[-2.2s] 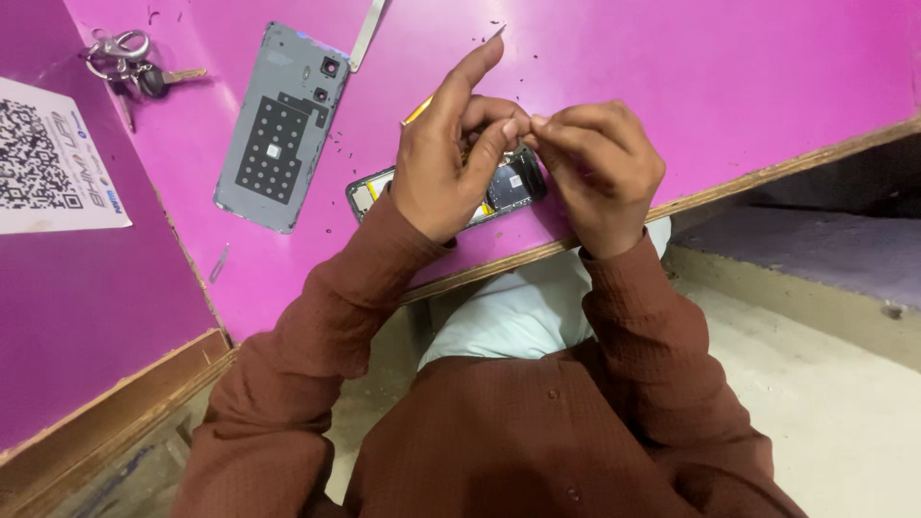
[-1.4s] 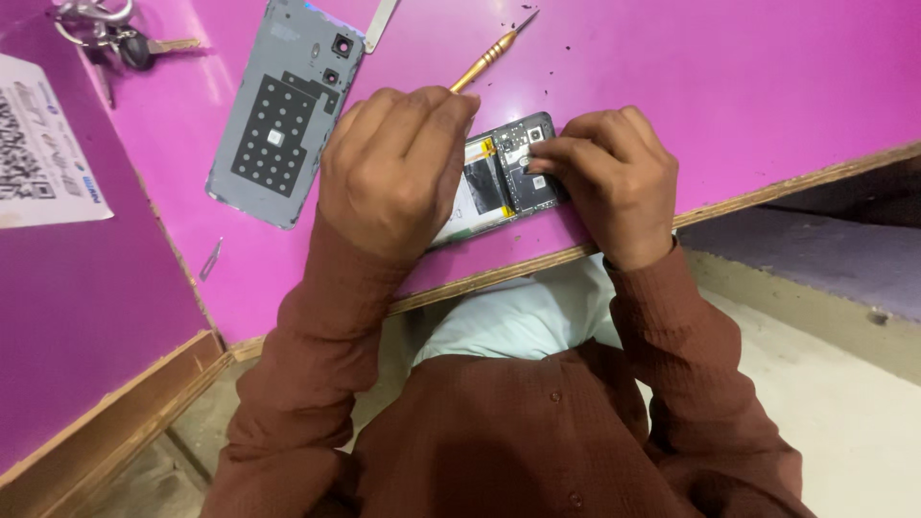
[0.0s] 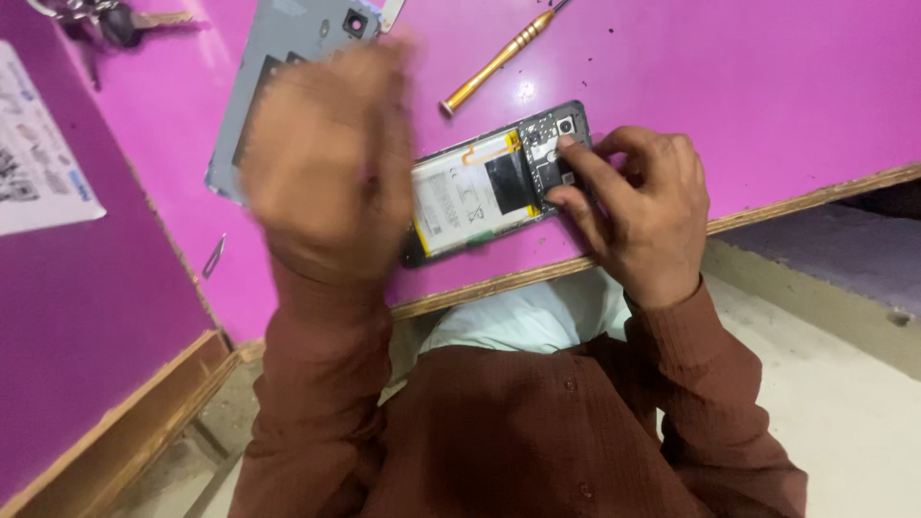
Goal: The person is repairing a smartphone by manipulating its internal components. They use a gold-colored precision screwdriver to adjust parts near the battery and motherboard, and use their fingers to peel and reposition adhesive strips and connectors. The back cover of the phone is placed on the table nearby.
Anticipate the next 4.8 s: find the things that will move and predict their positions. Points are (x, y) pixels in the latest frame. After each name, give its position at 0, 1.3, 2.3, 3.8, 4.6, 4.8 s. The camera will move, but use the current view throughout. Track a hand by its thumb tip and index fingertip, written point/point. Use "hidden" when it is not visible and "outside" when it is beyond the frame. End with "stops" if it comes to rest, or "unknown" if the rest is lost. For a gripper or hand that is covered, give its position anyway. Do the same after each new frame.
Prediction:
left hand: (386, 88)/(400, 52) (533, 198)/(523, 191) (376, 108)/(372, 98) (497, 159)/(454, 76) (424, 136)/(437, 106) (423, 139)/(438, 102)
right hand: (544, 195)/(569, 143) (568, 189)/(598, 168) (591, 133)/(597, 123) (630, 88)/(641, 88) (626, 110)/(635, 101) (618, 109)/(627, 107)

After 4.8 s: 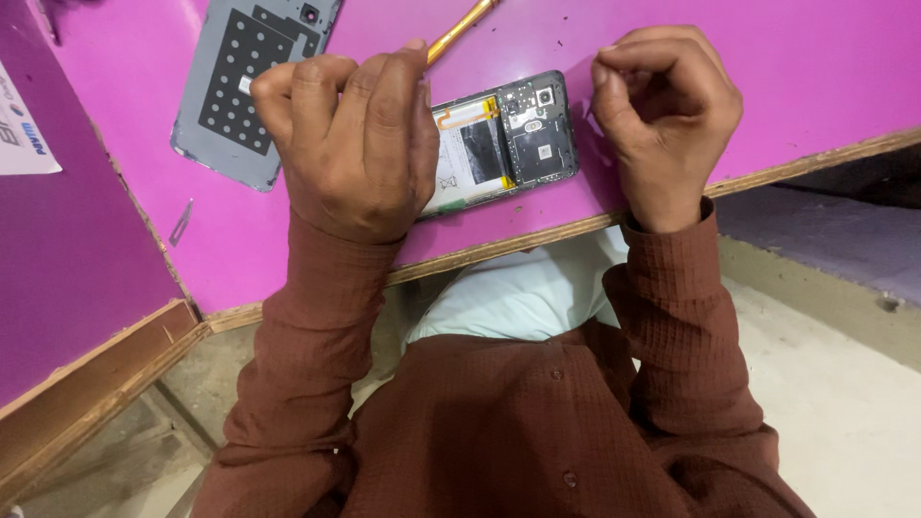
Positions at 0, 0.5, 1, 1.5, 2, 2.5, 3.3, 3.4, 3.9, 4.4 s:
opened smartphone with exposed battery: (472, 148) (469, 148) (474, 136) (474, 140) (474, 122) (477, 139) stops
left hand: (398, 86)/(409, 38) (407, 88)/(414, 41) (410, 79)/(426, 40) (413, 94)/(434, 52) (417, 99)/(438, 58) (424, 98)/(439, 70) (426, 101)/(439, 81) (428, 102)/(441, 82) (422, 99)/(439, 77) (415, 98)/(437, 70)
right hand: (599, 62)/(607, 58) (569, 75)/(577, 67) (563, 87)/(574, 68) (555, 85)/(570, 76) (570, 117)/(573, 80) (567, 116)/(563, 77) (559, 111)/(562, 73) (559, 112)/(560, 66) (557, 113)/(557, 74) (556, 107)/(564, 68)

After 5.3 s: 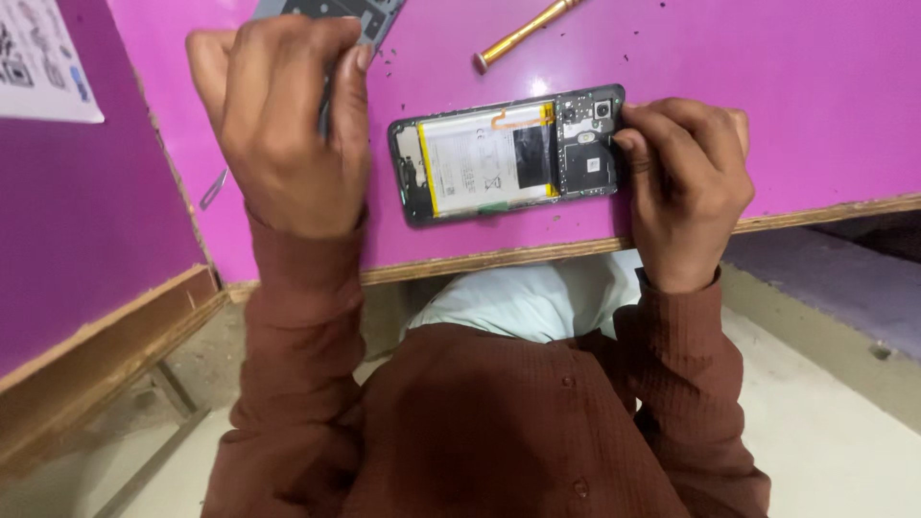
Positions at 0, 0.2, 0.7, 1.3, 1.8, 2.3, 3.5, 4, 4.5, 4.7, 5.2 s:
opened smartphone with exposed battery: (508, 155) (508, 152) (496, 149) (496, 149) (500, 141) (510, 141) (509, 133) (512, 132) (506, 131) stops
left hand: (351, 52)/(344, 39) (380, 74)/(369, 59) (370, 46)/(355, 32) (424, 75)/(414, 77) (558, 149)/(588, 104) (558, 145)/(617, 93) (526, 140)/(565, 95) (536, 145)/(560, 94) (535, 146)/(561, 82) stops
right hand: (623, 132)/(633, 115) (639, 126)/(641, 117) (680, 151)/(658, 108) (651, 121)/(658, 110) (652, 123)/(656, 115) (656, 128)/(664, 112) (602, 164)/(583, 140) (614, 131)/(607, 123) (578, 147)/(587, 132) (572, 140)/(588, 125) (583, 124)/(593, 117)

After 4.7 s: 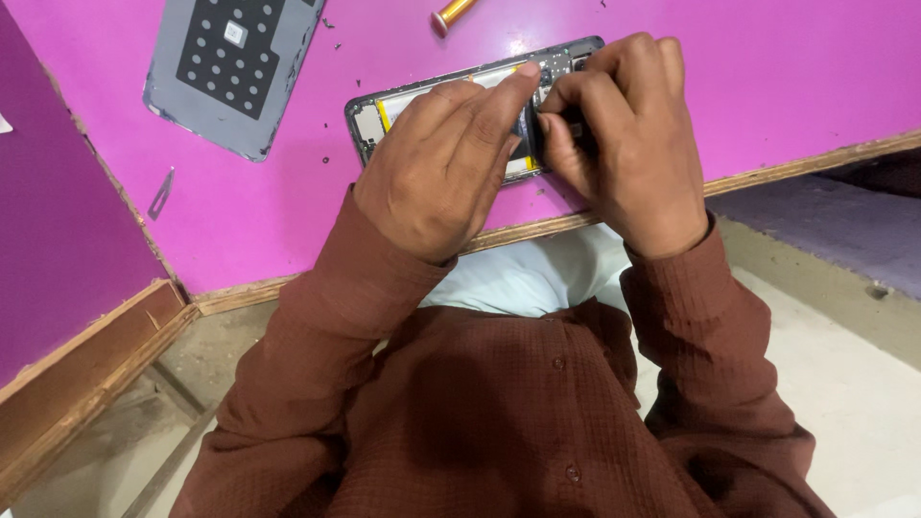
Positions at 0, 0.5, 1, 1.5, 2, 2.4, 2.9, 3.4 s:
left hand: (509, 131)/(530, 60) (507, 126)/(529, 60) (496, 134)/(544, 74) (362, 87)/(319, 24) (316, 62)/(305, 15) (293, 52)/outside (430, 139)/(416, 81) (526, 165)/(597, 136)
right hand: (551, 121)/(568, 104) (562, 103)/(573, 95) (572, 134)/(557, 116) (593, 123)/(584, 105) (595, 112)/(596, 103) (593, 109)/(591, 99) (593, 106)/(598, 92) (599, 108)/(609, 90)

